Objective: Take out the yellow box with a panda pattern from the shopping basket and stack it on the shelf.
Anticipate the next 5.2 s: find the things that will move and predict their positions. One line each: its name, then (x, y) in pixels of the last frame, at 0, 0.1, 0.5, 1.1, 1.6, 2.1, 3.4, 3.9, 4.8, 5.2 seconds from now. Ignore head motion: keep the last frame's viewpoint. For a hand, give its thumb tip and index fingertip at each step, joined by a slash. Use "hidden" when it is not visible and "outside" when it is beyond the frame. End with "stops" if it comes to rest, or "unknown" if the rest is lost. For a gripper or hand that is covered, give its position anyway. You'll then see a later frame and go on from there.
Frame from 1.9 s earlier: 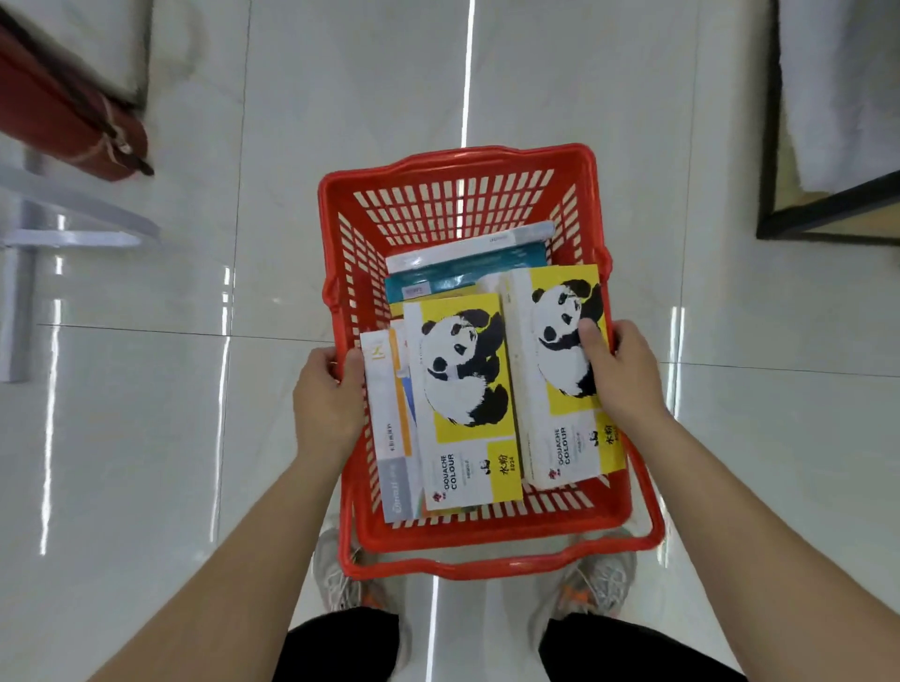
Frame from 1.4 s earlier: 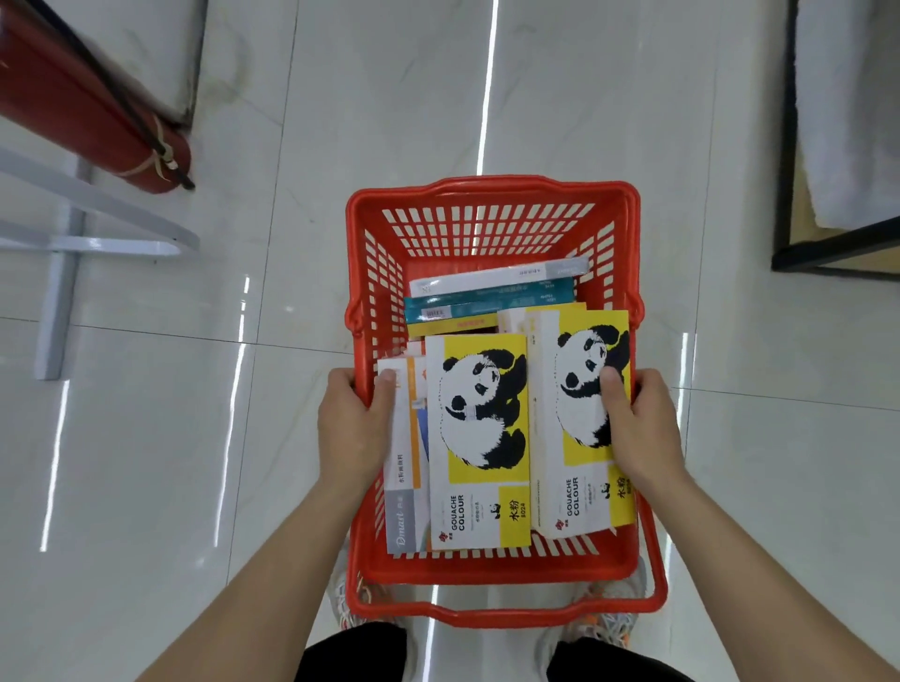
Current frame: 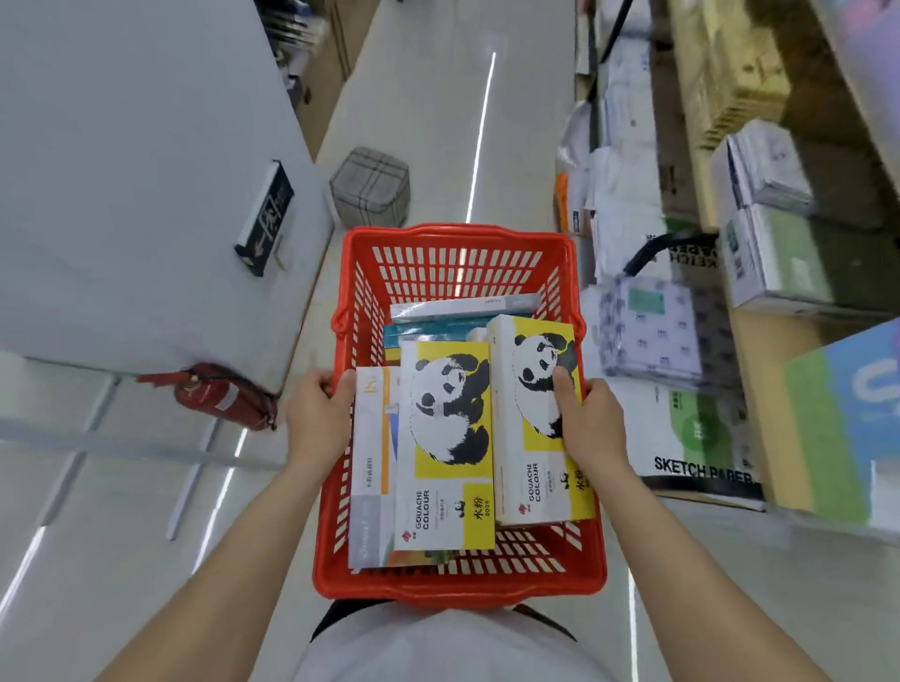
red shopping basket: (460, 415) (459, 356) (479, 180) outside outside outside outside outside stops
yellow panda gouache box: (446, 444) (446, 444) (446, 444) (446, 444) (446, 444) (446, 444) (446, 444) (446, 444) outside outside
yellow panda gouache box: (541, 419) (541, 419) (541, 419) (541, 419) (541, 419) (541, 419) (541, 419) (541, 419) outside outside
left hand: (349, 367)/(348, 387) (353, 314)/(352, 329) (393, 144)/(389, 161) outside outside outside outside outside outside outside
right hand: (557, 366)/(564, 399) (553, 314)/(559, 344) (554, 142)/(558, 172) outside outside outside outside outside outside outside

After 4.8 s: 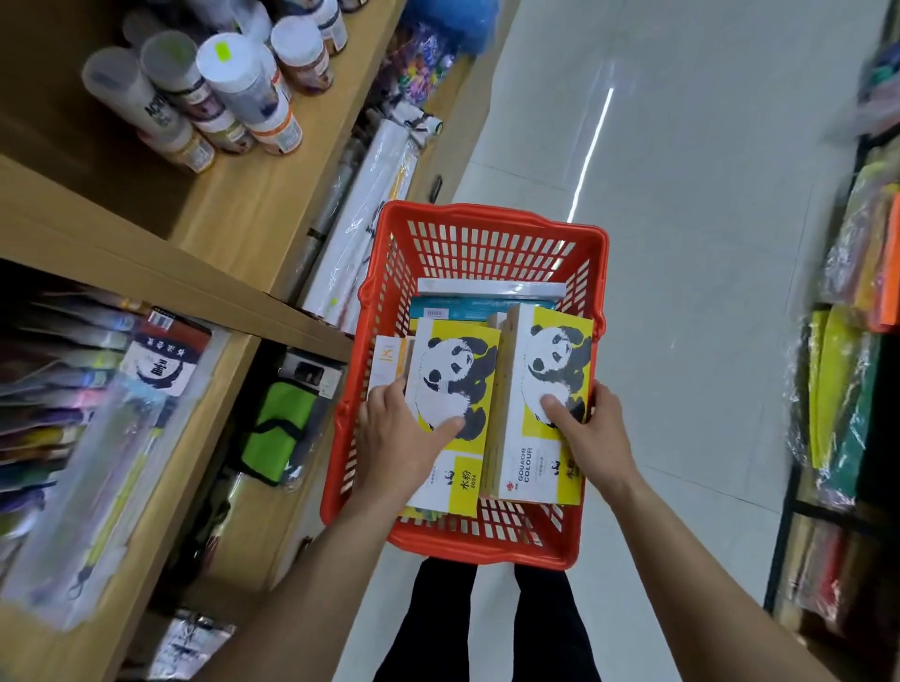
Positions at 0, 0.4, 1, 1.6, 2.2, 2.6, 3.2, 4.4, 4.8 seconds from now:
yellow panda gouache box: (450, 415) (444, 413) (434, 422) (567, 412) (549, 414) (482, 429) (478, 428) (414, 668) hidden
yellow panda gouache box: (546, 404) (544, 405) (546, 406) (520, 391) (498, 391) (428, 421) hidden hidden hidden
left hand: (460, 416)/(402, 380) (449, 418)/(395, 387) (431, 425)/(407, 394) (553, 417)/(506, 373) (546, 417)/(491, 388) (466, 434)/(436, 399) (461, 434)/(446, 391) outside/(326, 596) unknown
right hand: (543, 396)/(551, 389) (551, 399)/(563, 381) (554, 408)/(565, 385) (581, 409)/(582, 385) (563, 409)/(561, 394) (495, 420)/(509, 381) (482, 429)/(483, 392) outside/(405, 502) unknown

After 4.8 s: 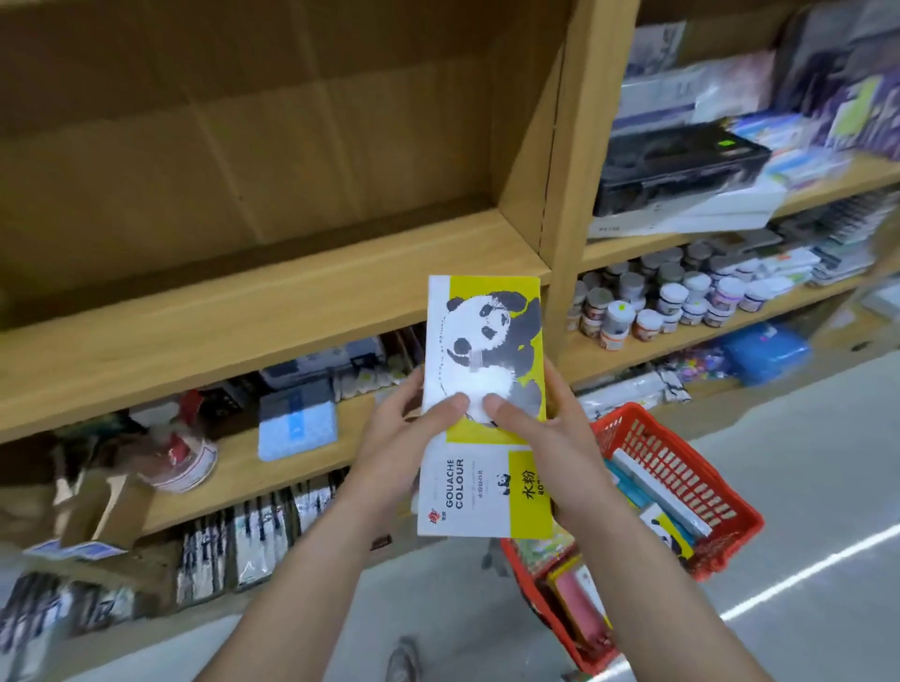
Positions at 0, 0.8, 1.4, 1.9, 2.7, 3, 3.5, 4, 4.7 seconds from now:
yellow panda gouache box: (485, 405) (338, 260) (293, 263) (273, 259) (92, 315) (79, 316) outside outside outside
yellow panda gouache box: hidden (341, 345) (312, 295) (286, 303) (120, 364) (104, 365) outside outside outside
left hand: (461, 405)/(458, 376) (322, 249)/(333, 275) (240, 306)/(236, 300) (179, 280)/(202, 294) outside outside outside outside outside
right hand: (486, 407)/(507, 350) (351, 239)/(340, 258) (283, 272)/(338, 270) (334, 233)/(360, 235) (180, 284)/(212, 288) (183, 284)/(219, 287) outside outside outside

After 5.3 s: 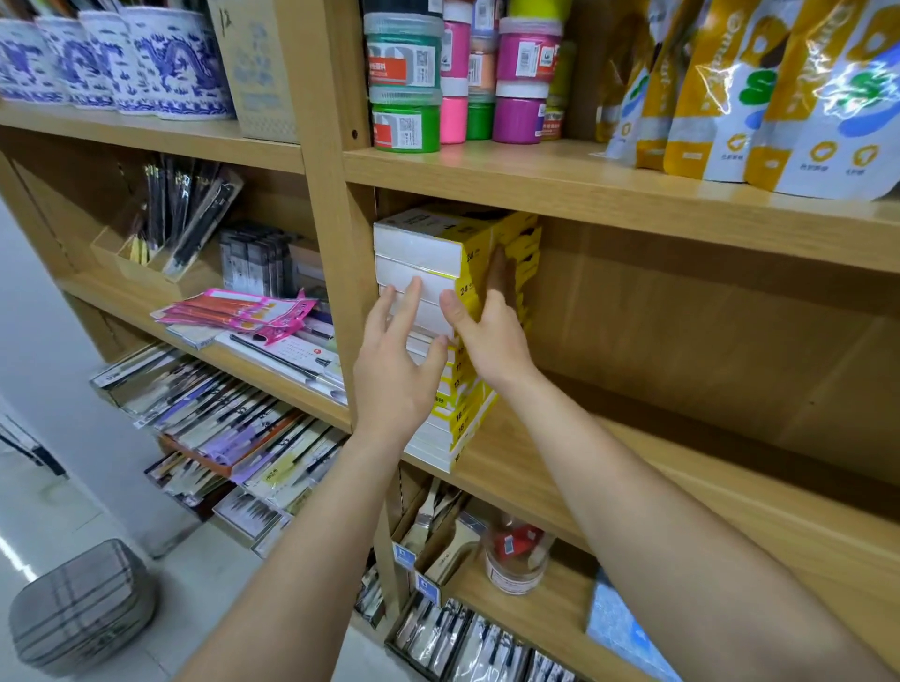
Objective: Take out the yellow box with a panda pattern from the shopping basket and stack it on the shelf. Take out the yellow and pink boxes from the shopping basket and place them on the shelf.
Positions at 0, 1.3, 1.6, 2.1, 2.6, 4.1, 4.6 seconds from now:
left hand: (442, 332)/(412, 275) outside outside outside outside outside outside
right hand: (438, 288)/(483, 264) outside outside outside outside unknown

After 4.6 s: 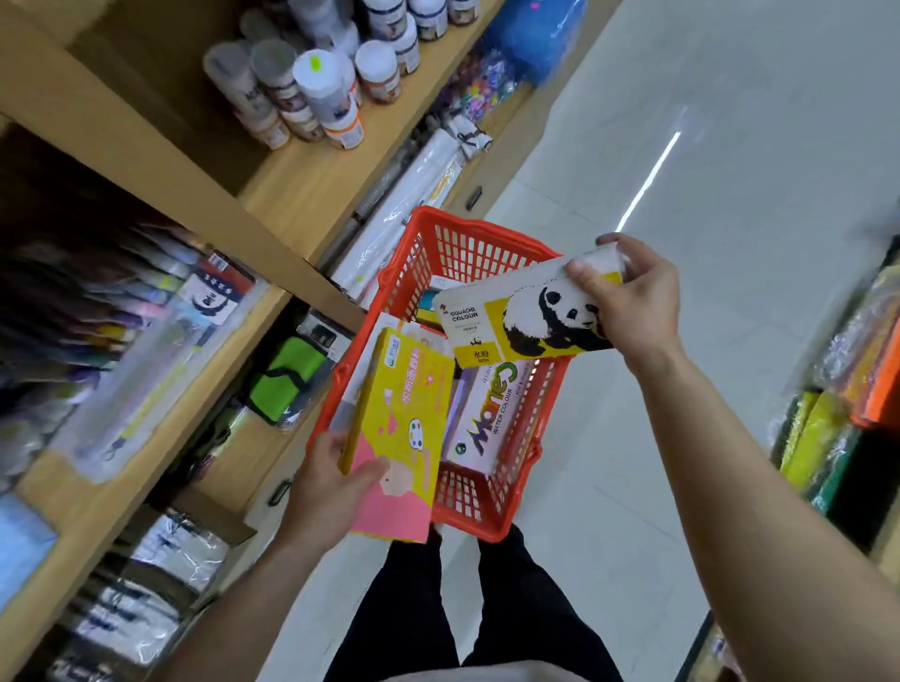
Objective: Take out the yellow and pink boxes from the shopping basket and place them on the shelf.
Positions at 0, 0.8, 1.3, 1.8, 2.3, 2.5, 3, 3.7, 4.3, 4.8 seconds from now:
yellow panda gouache box: (532, 309) (350, 433) (340, 418) (310, 441) (290, 427) (282, 429) (263, 417) (267, 414) (264, 429) (61, 652)
yellow and pink box: (401, 433) (334, 407) (336, 385) (297, 443) (271, 425) (267, 423) (241, 423) (245, 427) (253, 401) (264, 369)
stack of colourful white and orange paint boxes: (368, 359) (368, 359) (368, 359) (368, 359) (403, 390) (394, 390) (389, 397) (388, 396) (399, 402) (396, 422)
left hand: (389, 460)/(363, 441) (314, 405)/(317, 411) (341, 434)/(319, 396) (323, 463)/(319, 451) (293, 453)/(281, 434) (285, 456)/(270, 432) (262, 450)/(256, 426) (264, 445)/(260, 419) (271, 455)/(265, 444) (166, 613)/(154, 550)
right hand: (568, 262)/(589, 245) (366, 360)/(374, 354) (377, 331)/(406, 304) (351, 421)/(382, 391) (375, 392)/(418, 401) (378, 397)/(410, 396) (369, 399)/(420, 393) (375, 397)/(404, 386) (392, 399)/(421, 379) (383, 432)/(402, 381)

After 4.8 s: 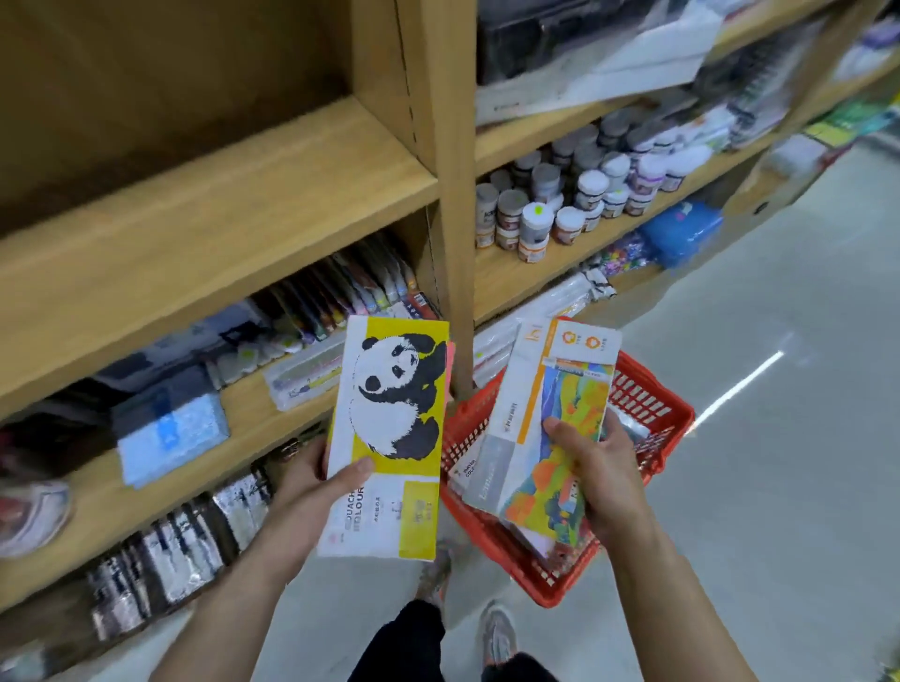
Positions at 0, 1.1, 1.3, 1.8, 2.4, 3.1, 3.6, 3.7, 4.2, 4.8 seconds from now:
yellow panda gouache box: (387, 436) outside outside outside outside hidden hidden hidden hidden hidden
yellow and pink box: (447, 368) outside outside outside outside outside stops
stack of colourful white and orange paint boxes: (546, 426) (18, 245) (57, 245) (73, 246) stops
left hand: (382, 472)/(369, 440) outside outside outside outside unknown
right hand: (544, 423)/(558, 401) outside outside/(8, 240) outside outside unknown

